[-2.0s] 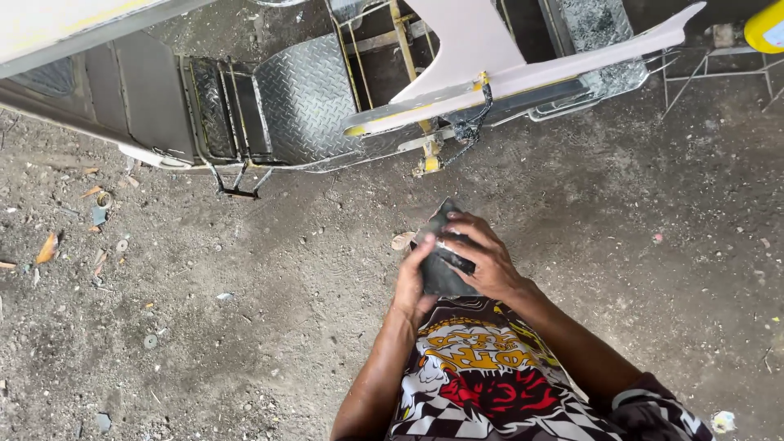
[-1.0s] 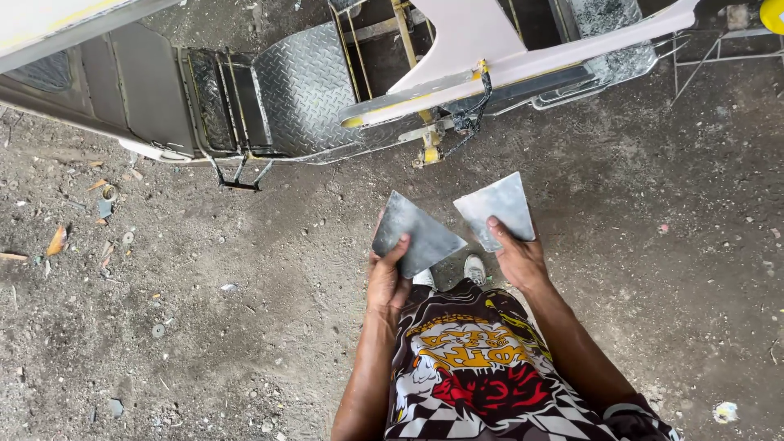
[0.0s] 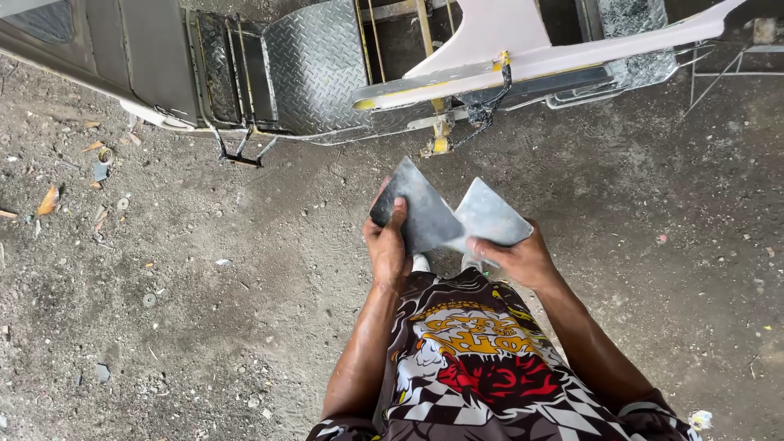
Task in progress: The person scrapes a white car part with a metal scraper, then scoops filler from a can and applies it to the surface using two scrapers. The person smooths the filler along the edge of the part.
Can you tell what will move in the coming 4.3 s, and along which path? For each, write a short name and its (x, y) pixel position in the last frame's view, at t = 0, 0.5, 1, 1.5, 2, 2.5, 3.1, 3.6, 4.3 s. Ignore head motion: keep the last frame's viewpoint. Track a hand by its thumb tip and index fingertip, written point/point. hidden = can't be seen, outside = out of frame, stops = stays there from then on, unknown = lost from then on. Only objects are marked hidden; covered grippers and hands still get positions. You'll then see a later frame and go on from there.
dark steel scraper blade: (415, 211) (400, 201) (419, 203) (428, 192) (419, 222) (446, 255) (438, 245) (420, 244) (436, 272)
light steel scraper blade: (490, 219) (502, 204) (495, 218) (452, 240) (466, 205) (495, 187) (509, 203) (497, 205) (469, 200)
left hand: (402, 199)/(393, 178) (389, 192)/(380, 162) (408, 195)/(394, 170) (438, 209)/(414, 160) (404, 200)/(421, 182) (445, 233)/(446, 251) (435, 231)/(430, 193) (425, 242)/(423, 207) (427, 246)/(434, 243)
right hand: (474, 245)/(474, 233) (493, 227)/(495, 211) (478, 238)/(480, 226) (448, 245)/(443, 214) (482, 219)/(450, 208) (501, 184)/(503, 177) (516, 201)/(521, 192) (497, 202)/(511, 185) (475, 196)/(475, 190)

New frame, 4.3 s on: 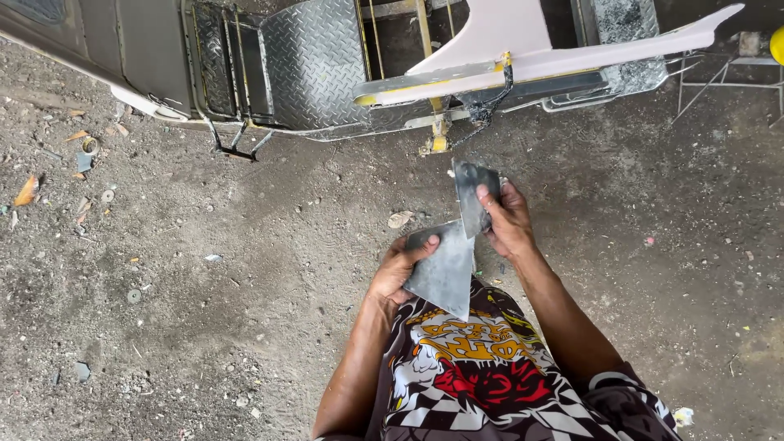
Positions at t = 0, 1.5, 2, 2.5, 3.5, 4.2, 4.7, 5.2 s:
dark steel scraper blade: (442, 267) (421, 236) (407, 224) (409, 215) (425, 212) (425, 192) (407, 214) (423, 206)
light steel scraper blade: (475, 196) (489, 185) (485, 192) (480, 208) (480, 243) (440, 229) (497, 171) (495, 203)
left hand: (435, 241)/(440, 238) (401, 218)/(410, 205) (393, 214)/(393, 212) (388, 213)/(387, 221) (414, 199)/(414, 222) (420, 216)/(417, 169) (403, 210)/(404, 200) (416, 198)/(417, 202)
right hand: (482, 192)/(481, 186) (494, 203)/(499, 194) (492, 210)/(498, 186) (463, 228)/(465, 218) (469, 248)/(460, 237) (449, 249)/(434, 216) (485, 189)/(476, 172) (473, 225)/(474, 215)

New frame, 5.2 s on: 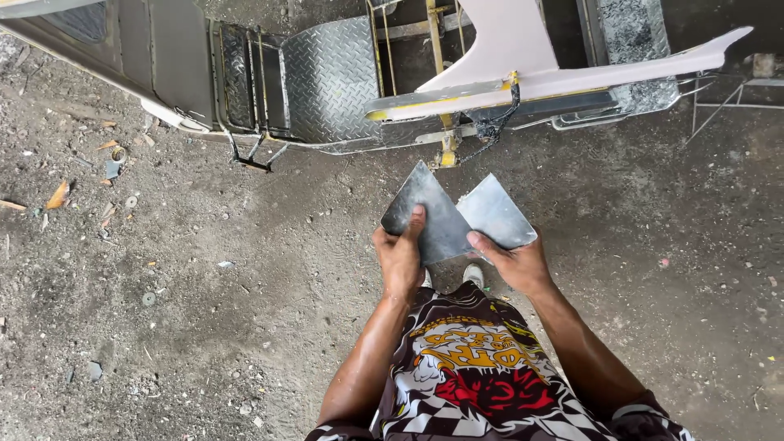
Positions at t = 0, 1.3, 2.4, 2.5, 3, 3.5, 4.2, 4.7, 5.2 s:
dark steel scraper blade: (425, 217) (411, 234) (464, 205) (469, 201) (480, 187) (473, 164) (483, 195) (504, 233) (485, 180)
light steel scraper blade: (495, 216) (465, 207) (548, 175) (538, 182) (552, 190) (546, 212) (520, 171) (538, 165) (526, 198)
left hand: (418, 209)/(420, 213) (399, 217)/(406, 218) (455, 198)/(447, 194) (461, 193)/(453, 192) (474, 181)/(474, 182) (475, 157)/(454, 144) (462, 171)/(474, 175) (504, 200)/(494, 206) (483, 171)/(485, 179)
right hand: (474, 236)/(474, 227) (489, 213)/(459, 203) (561, 180)/(560, 163) (537, 197)/(550, 170) (541, 210)/(535, 190) (563, 225)/(551, 208) (528, 183)/(509, 180) (550, 150)/(560, 154) (534, 192)/(538, 188)

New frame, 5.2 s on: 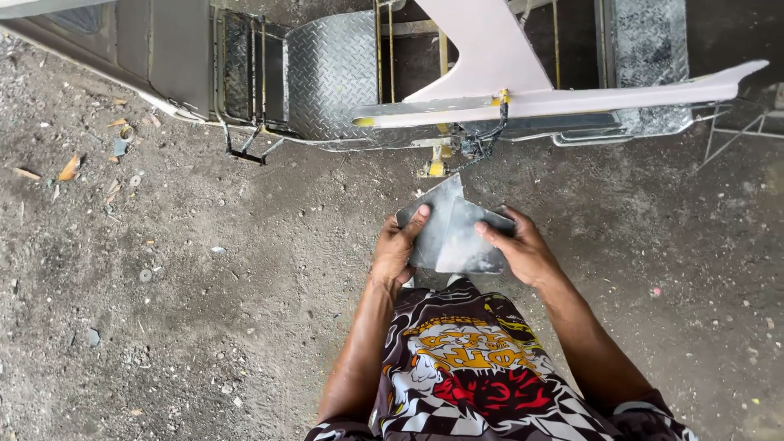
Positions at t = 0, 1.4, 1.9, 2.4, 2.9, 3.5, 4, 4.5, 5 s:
dark steel scraper blade: (430, 218) (408, 242) (522, 253) (732, 290) outside outside outside outside outside
light steel scraper blade: (473, 239) (505, 270) (583, 292) (781, 296) outside outside outside outside outside
left hand: (427, 211)/(433, 215) (396, 235)/(405, 226) (523, 242)/(526, 238) (773, 262)/(756, 256) outside outside outside outside outside
right hand: (481, 234)/(488, 230) (508, 275)/(500, 280) (596, 302)/(603, 294) outside outside outside outside outside outside

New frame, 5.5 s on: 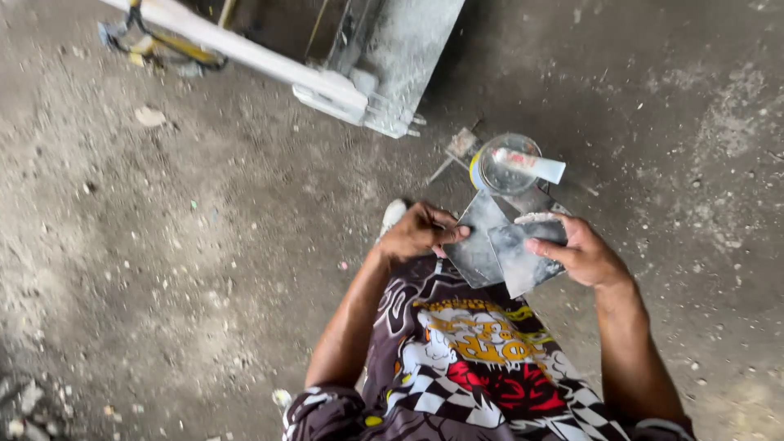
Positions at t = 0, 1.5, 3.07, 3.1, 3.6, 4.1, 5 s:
dark steel scraper blade: (474, 239) (453, 246) (463, 197) (462, 197) (452, 203) (464, 205) (487, 209)
light steel scraper blade: (529, 255) (488, 273) (530, 231) (528, 231) (549, 195) (550, 190) (553, 181)
white hardener tube with red print: (530, 164) (530, 164) (553, 199) (551, 201) (539, 200) stops
round metal can lid: (508, 164) (508, 164) (508, 164) (508, 164) (508, 164) (508, 164) (521, 154)
left hand: (465, 223)/(459, 236) (447, 236)/(447, 221) (464, 191)/(454, 177) (463, 191)/(453, 178) (451, 198)/(444, 191) (446, 200)/(448, 188) (490, 200)/(478, 183)
right hand: (532, 243)/(524, 218) (522, 281)/(523, 287) (540, 204)/(555, 209) (537, 204)/(551, 210) (573, 168)/(584, 164) (466, 93)/(476, 87) (533, 150)/(540, 145)

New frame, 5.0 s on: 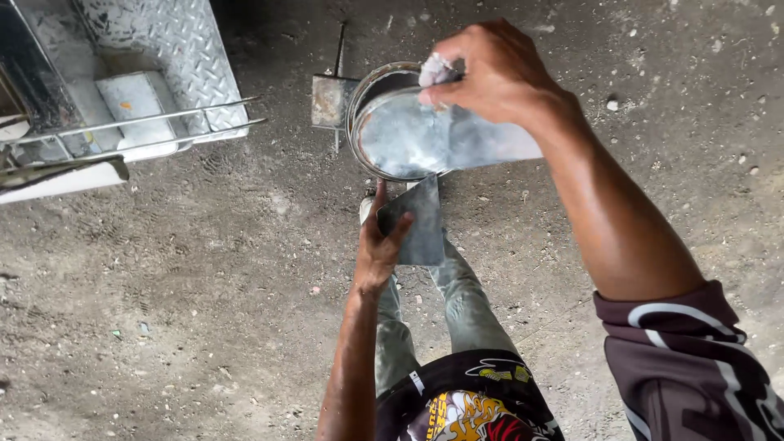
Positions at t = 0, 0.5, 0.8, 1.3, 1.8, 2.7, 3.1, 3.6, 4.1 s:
dark steel scraper blade: (415, 224) (402, 228) (378, 241) (371, 245) (361, 242) (345, 226) (339, 230) (316, 239) (322, 218)
light steel scraper blade: (492, 137) (518, 165) (473, 185) (482, 193) (487, 274) (414, 254) (397, 105) (404, 103) (390, 101)
round metal can lid: (410, 132) (527, 90) (492, 110) stops
left hand: (410, 216)/(381, 183) (398, 220)/(382, 198) (372, 233)/(368, 221) (365, 239)/(363, 232) (352, 237)/(359, 238) (337, 220)/(339, 207) (333, 231)/(337, 229) (303, 239)/(312, 235) (312, 222)/(316, 217)
right hand: (428, 100)/(435, 82) (518, 122)/(522, 115) (467, 159)/(474, 149) (468, 156)/(480, 144) (488, 277)/(486, 253) (421, 266)/(418, 255) (405, 118)/(406, 106) (412, 123)/(417, 100) (398, 99)/(401, 121)

